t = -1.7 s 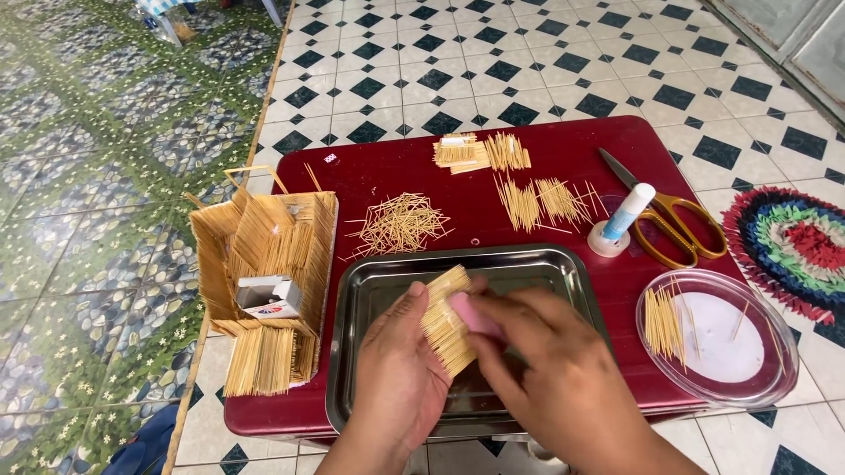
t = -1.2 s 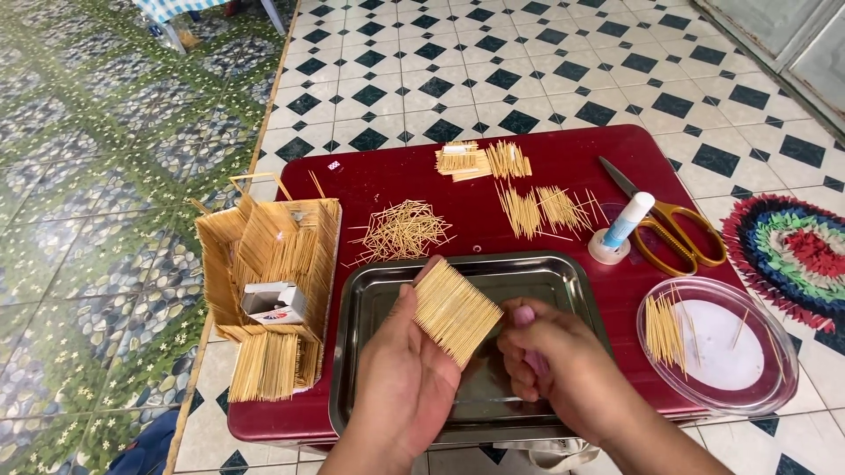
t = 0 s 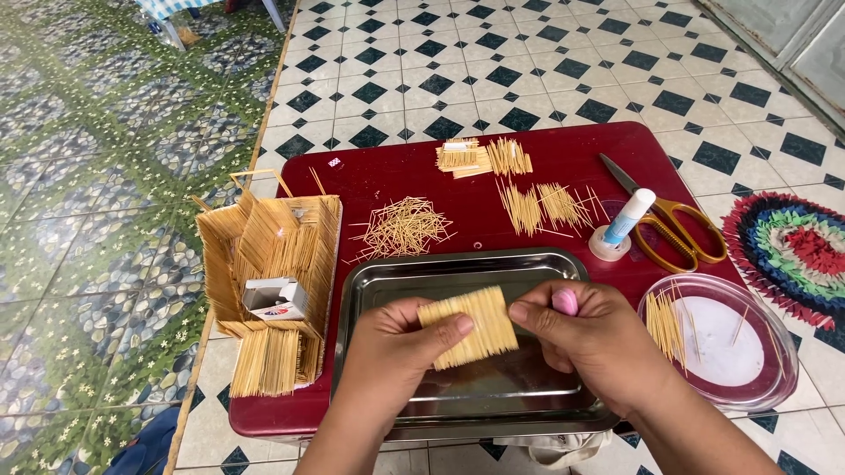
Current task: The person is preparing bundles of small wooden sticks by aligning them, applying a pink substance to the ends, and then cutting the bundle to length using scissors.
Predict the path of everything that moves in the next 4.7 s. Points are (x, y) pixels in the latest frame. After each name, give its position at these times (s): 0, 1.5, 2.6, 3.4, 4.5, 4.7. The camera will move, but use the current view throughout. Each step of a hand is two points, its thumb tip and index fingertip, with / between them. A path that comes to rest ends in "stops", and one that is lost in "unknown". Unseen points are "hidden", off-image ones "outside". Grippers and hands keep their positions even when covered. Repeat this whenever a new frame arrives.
flat panel of toothpicks: (467, 327) (437, 316) (437, 313) (435, 312) (416, 294) (421, 294)
small pink stick: (565, 302) hidden (608, 296) stops
yellow-handled scissors: (659, 215) (659, 215) (654, 208) (660, 209) (556, 287) (543, 294)
left hand: (470, 322)/(469, 318) (445, 306)/(442, 303) (444, 305)/(438, 310) (442, 303)/(437, 306) (419, 288)/(420, 270) (426, 290)/(428, 272)
right hand: (515, 311)/(529, 320) (603, 280)/(615, 289) (671, 233)/(677, 216) (680, 229)/(689, 233) (507, 325)/(505, 319) (502, 329)/(498, 320)

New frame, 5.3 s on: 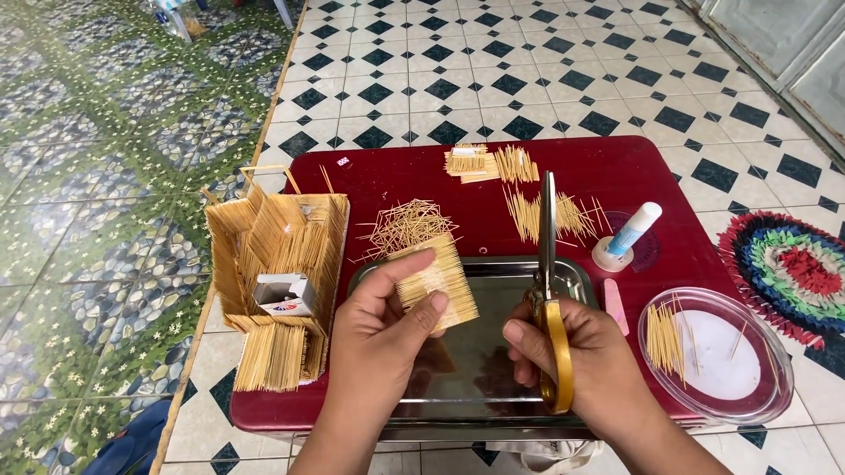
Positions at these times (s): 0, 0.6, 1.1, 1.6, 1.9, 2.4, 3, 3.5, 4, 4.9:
flat panel of toothpicks: (433, 284) (412, 264) (475, 321) (458, 312) (460, 310) (428, 280) (413, 266) (418, 269) (421, 299) (424, 268)
yellow-handled scissors: (549, 301) (513, 328) (584, 286) (554, 306) (549, 309) (529, 319) (502, 346) (505, 351) (538, 417) (509, 345)
left hand: (444, 302)/(432, 257) (437, 296)/(405, 238) (490, 346)/(457, 239) (464, 314)/(461, 299) (466, 308)/(454, 284) (435, 289)/(427, 260) (445, 299)/(421, 247) (449, 303)/(425, 247) (448, 329)/(426, 278) (455, 304)/(429, 248)
right hand: (507, 330)/(508, 333) (496, 354)/(478, 345) (524, 321)/(516, 295) (507, 337)/(506, 324) (496, 343)/(501, 330) (496, 350)/(491, 345) (477, 386)/(482, 377) (479, 387)/(497, 391) (505, 454)/(514, 459) (478, 387)/(493, 369)

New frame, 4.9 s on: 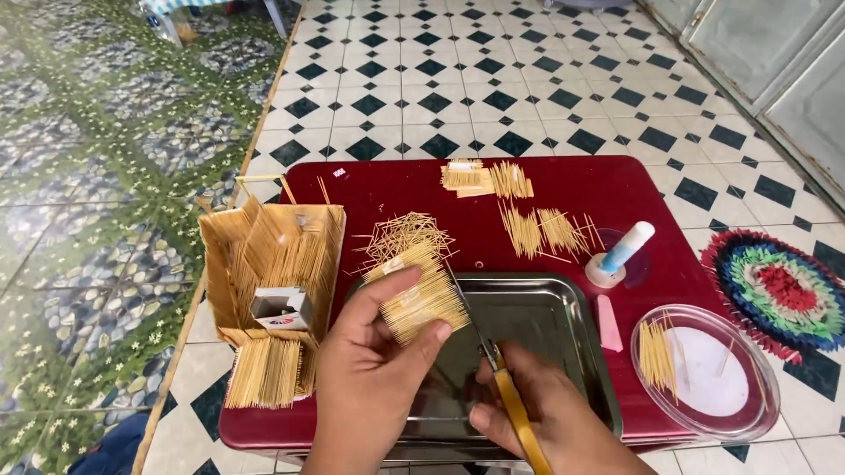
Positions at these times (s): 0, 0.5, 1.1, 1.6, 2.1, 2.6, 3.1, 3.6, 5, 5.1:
left hand: (447, 328)/(422, 273) (443, 334)/(420, 278) (446, 337)/(422, 279) (448, 337)/(441, 306) (449, 336)/(439, 301) (447, 336)/(437, 301) (447, 334)/(438, 300) (444, 333)/(434, 299) (444, 330)/(441, 307) (444, 330)/(441, 308)
right hand: (468, 407)/(482, 388) (462, 410)/(476, 393) (465, 403)/(480, 395) (466, 404)/(479, 395) (464, 409)/(483, 402) (470, 400)/(481, 401) (472, 391)/(484, 403) (473, 391)/(485, 407) (471, 401)/(481, 403) (473, 399)/(484, 405)

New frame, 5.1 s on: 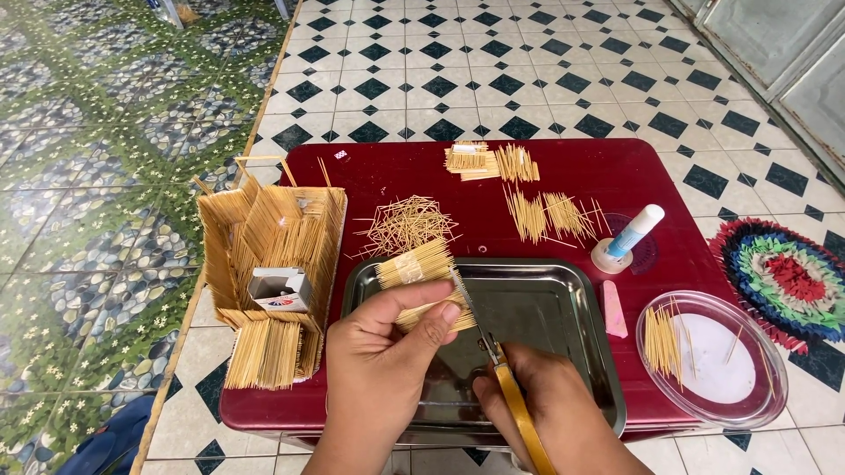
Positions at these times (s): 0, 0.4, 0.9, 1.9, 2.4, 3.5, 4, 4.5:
flat panel of toothpicks: (425, 289) (422, 288) (420, 289) (427, 288) (428, 292) (435, 300) (432, 300) (443, 305)
left hand: (453, 310)/(450, 288) (449, 308)/(446, 285) (449, 309)/(444, 285) (451, 304)/(445, 277) (448, 303)/(438, 269) (454, 310)/(440, 270) (454, 311)/(440, 270) (463, 316)/(451, 273)

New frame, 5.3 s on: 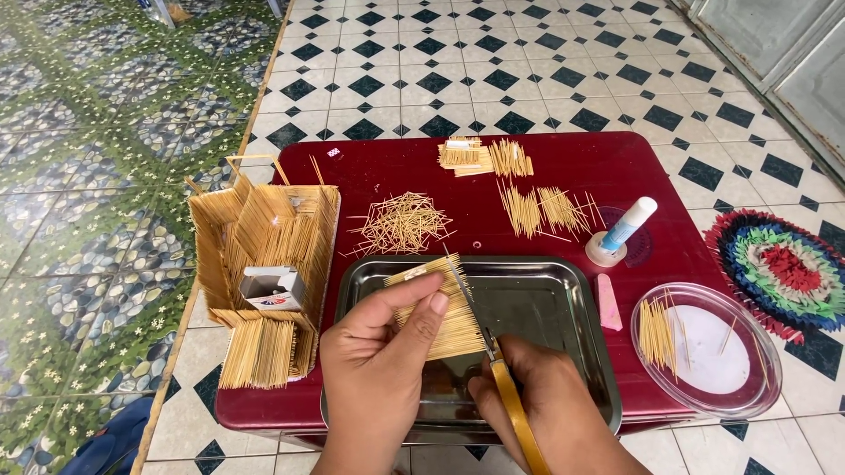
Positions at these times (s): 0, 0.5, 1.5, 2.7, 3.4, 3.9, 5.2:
flat panel of toothpicks: (434, 309) (431, 308) (441, 318) (448, 322) (442, 316) (444, 319) (446, 329)
left hand: (442, 304)/(437, 276) (436, 302)/(430, 273) (447, 307)/(446, 285) (455, 313)/(453, 288) (451, 309)/(446, 278) stops

